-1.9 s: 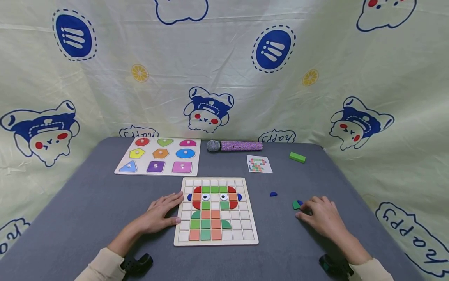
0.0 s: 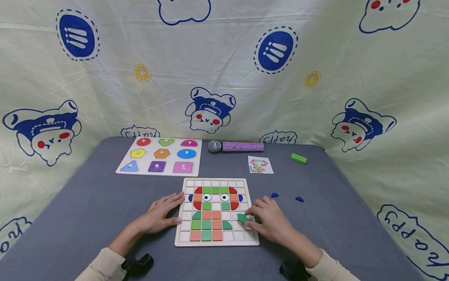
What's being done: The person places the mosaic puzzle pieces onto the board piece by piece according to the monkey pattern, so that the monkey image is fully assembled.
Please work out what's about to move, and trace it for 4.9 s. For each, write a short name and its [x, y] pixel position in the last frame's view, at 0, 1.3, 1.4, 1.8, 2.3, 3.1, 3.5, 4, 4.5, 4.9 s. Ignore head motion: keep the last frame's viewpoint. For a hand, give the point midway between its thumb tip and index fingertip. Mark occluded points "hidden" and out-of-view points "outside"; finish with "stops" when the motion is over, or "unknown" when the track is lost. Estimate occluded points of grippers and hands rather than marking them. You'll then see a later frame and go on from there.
green quarter-circle tile: [242, 218] [185, 235] stops
right hand: [253, 219] [197, 234] [197, 234] [197, 235] [197, 234] [261, 202] [291, 196] [307, 195] [307, 195] [303, 196]

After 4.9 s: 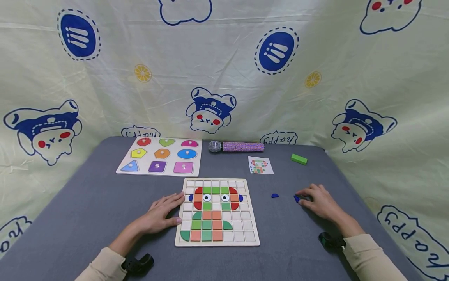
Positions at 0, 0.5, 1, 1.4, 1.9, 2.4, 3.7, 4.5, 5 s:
blue semicircle tile: [297, 199] [297, 198] [284, 198] [256, 204] [219, 216] [195, 223] [187, 226] stops
right hand: [304, 196] [302, 197] [290, 197] [262, 204] [225, 216] [202, 222] [197, 227] [207, 219] [250, 200]

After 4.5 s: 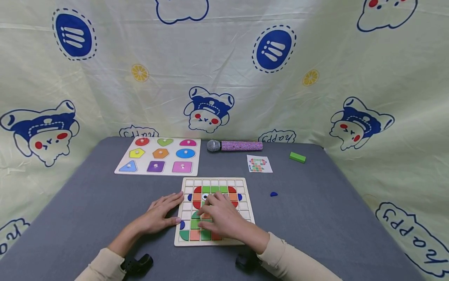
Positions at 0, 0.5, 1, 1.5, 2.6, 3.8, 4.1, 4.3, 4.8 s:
blue semicircle tile: [274, 194] [274, 194] [274, 194] [275, 193] [268, 195] [233, 208] [217, 213] [206, 214] [191, 213]
right hand: [206, 219] [249, 199] [276, 190] [283, 187] [274, 193] [241, 208] [224, 213] [213, 214] [199, 212]

